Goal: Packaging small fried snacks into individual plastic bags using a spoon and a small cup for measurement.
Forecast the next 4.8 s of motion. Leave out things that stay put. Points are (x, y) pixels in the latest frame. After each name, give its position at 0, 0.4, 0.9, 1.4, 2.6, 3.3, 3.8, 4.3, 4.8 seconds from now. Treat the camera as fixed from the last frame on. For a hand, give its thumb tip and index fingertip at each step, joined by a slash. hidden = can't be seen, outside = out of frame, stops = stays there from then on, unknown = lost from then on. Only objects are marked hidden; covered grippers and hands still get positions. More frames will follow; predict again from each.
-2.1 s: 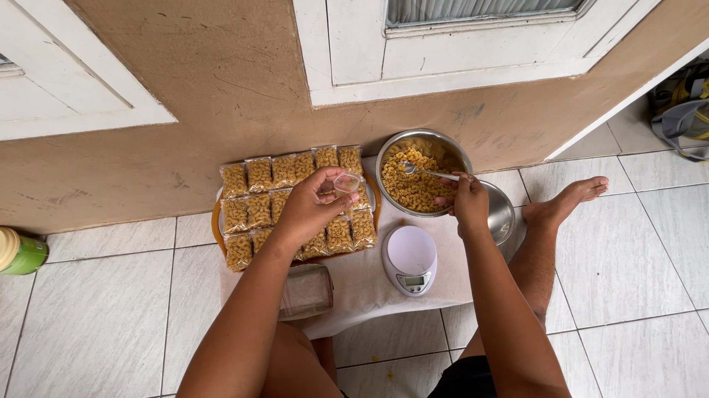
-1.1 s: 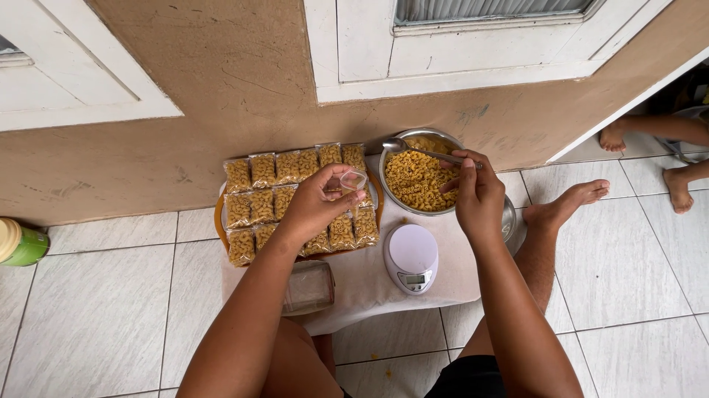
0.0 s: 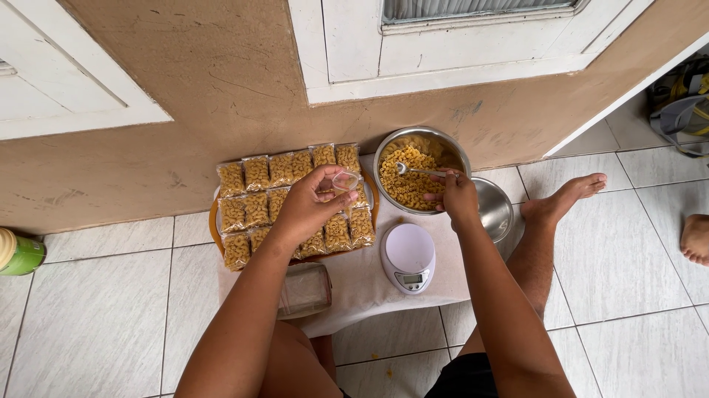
metal spoon: (424, 171) (427, 169) (414, 156) (421, 151) (429, 173) (429, 169) (431, 167) (397, 167) (430, 154)
right hand: (453, 174)/(442, 173) (463, 173)/(450, 171) (473, 160)/(453, 154) (469, 162)/(451, 154) (463, 175)/(451, 173) (462, 173)/(450, 171) (472, 172)/(457, 169) (456, 168)/(433, 163) (480, 163)/(462, 155)

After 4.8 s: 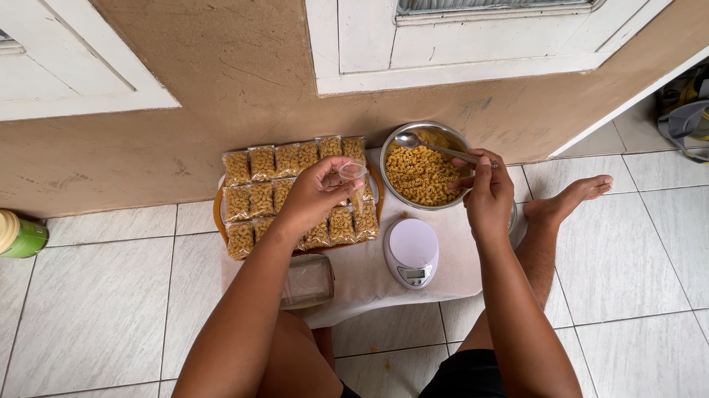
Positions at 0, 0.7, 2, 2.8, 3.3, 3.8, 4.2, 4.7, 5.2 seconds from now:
metal spoon: (439, 149) (432, 167) (435, 165) (438, 161) (412, 164) (440, 153) (431, 166) stops
right hand: (490, 160)/(472, 152) (460, 170)/(447, 168) (466, 169)/(454, 166) (479, 170)/(464, 166) (463, 171)/(443, 164) (477, 162)/(462, 156) (455, 171)/(443, 168) (463, 171)/(451, 169) (465, 171)/(452, 169)

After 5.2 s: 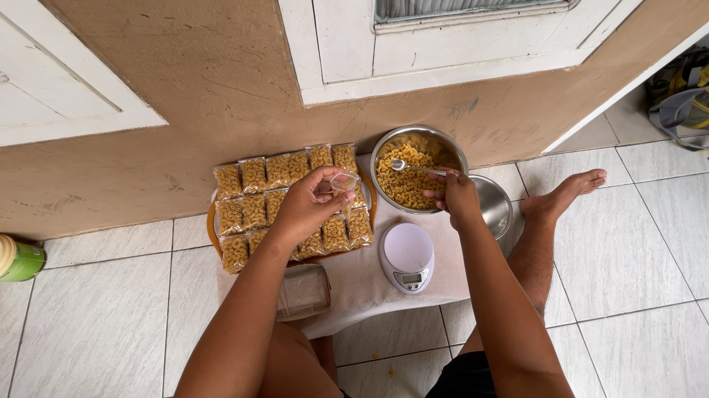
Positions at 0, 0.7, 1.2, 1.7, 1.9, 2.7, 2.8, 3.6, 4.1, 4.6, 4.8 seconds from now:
metal spoon: (421, 169) (418, 168) (412, 160) (397, 158) (419, 152) (417, 181) stops
small clear zip bag: (343, 191) (346, 194) (345, 194) (345, 195) (343, 195) (372, 215) (376, 214) (394, 214) (394, 212) (403, 215) (399, 221)
left hand: (349, 200)/(345, 176) (350, 203)/(346, 177) (351, 203)/(347, 177) (348, 198)/(345, 175) (346, 194)/(343, 173) (390, 207)/(372, 198) (400, 211)/(381, 193) (390, 215)/(395, 202) (401, 225)/(400, 198) (402, 238)/(399, 216) (401, 239)/(401, 212)
right hand: (454, 173)/(443, 171) (449, 172)/(437, 169) (458, 163)/(443, 160) (452, 171)/(433, 160) (465, 166)/(447, 155) (379, 240)/(378, 212) (380, 234)/(378, 221) (403, 218)/(404, 211) (404, 224)/(407, 198) (402, 217)/(404, 189) (404, 212)/(403, 201)

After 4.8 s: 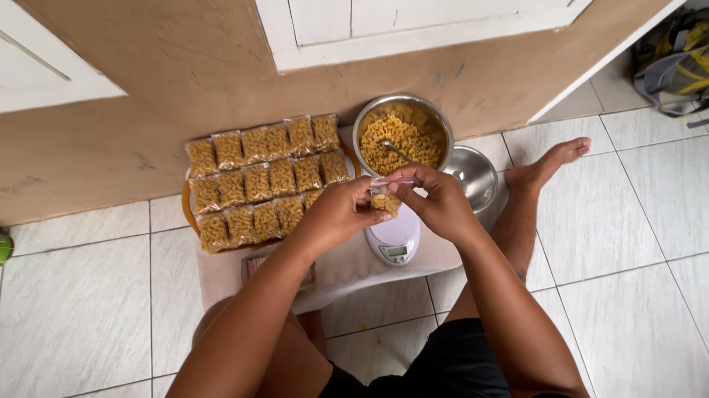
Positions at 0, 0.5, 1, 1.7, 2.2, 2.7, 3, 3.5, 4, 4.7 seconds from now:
small clear zip bag: (385, 198) (395, 216) (393, 224) (390, 221) (390, 221) (392, 223) (390, 225) (370, 187) (366, 176) (314, 150)
left hand: (388, 217)/(388, 188) (359, 216)/(361, 186) (358, 215)/(360, 187) (356, 213)/(358, 186) (356, 214)/(358, 187) (355, 213)/(358, 186) (357, 215)/(360, 186) (389, 208)/(367, 158) (384, 197)/(367, 152) (333, 155)/(319, 126)
right hand: (391, 188)/(390, 177) (402, 208)/(398, 202) (397, 209)/(391, 204) (402, 204)/(391, 194) (401, 204)/(392, 194) (396, 206)/(392, 200) (397, 212)/(393, 207) (387, 179)/(386, 176) (377, 177)/(380, 176) (430, 174)/(438, 168)

